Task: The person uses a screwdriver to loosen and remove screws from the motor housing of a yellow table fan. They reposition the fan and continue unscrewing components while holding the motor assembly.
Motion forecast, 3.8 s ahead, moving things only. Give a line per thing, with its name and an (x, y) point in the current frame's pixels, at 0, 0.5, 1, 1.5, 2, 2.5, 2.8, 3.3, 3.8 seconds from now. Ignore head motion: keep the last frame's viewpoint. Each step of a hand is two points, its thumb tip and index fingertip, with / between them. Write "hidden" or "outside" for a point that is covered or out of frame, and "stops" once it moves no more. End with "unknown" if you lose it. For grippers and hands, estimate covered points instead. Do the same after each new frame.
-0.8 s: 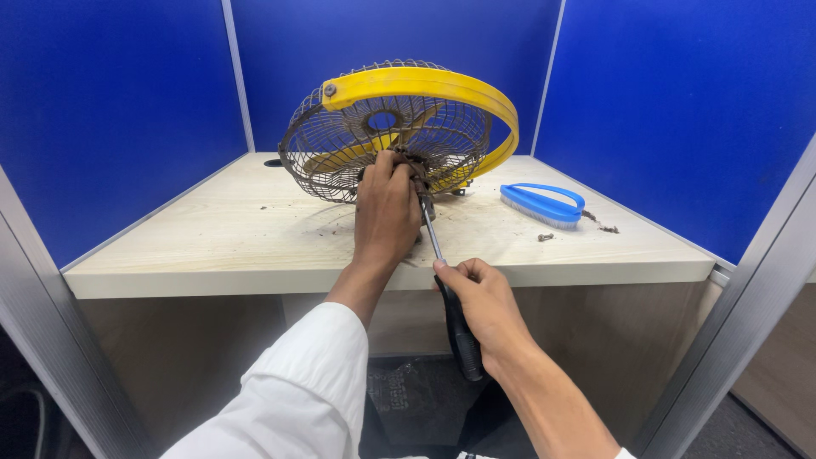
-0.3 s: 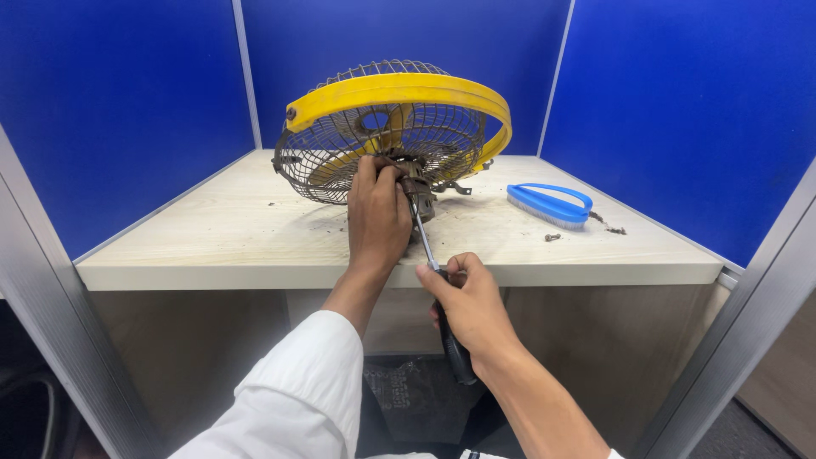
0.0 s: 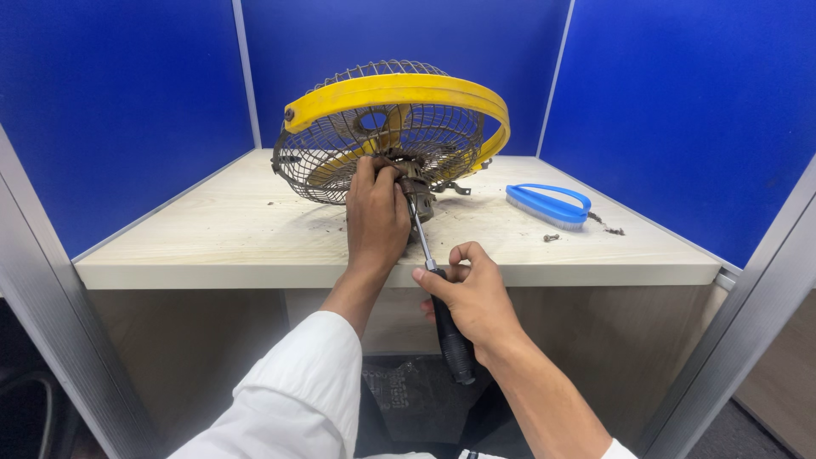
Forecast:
left hand: (397, 188)/(400, 177) (397, 189)/(401, 176) (398, 190)/(400, 176) (415, 202)/(401, 176) (426, 212)/(403, 175) (425, 212)/(403, 176) (425, 211)/(404, 175) (418, 206)/(402, 174) (431, 217)/(402, 176)
right hand: (416, 271)/(443, 265) (413, 267)/(431, 259) (429, 256)/(413, 269) (444, 255)/(426, 273) (430, 268)/(407, 262) (421, 288)/(409, 269) (418, 288)/(409, 267) (420, 280)/(436, 279) (421, 294)/(428, 267)

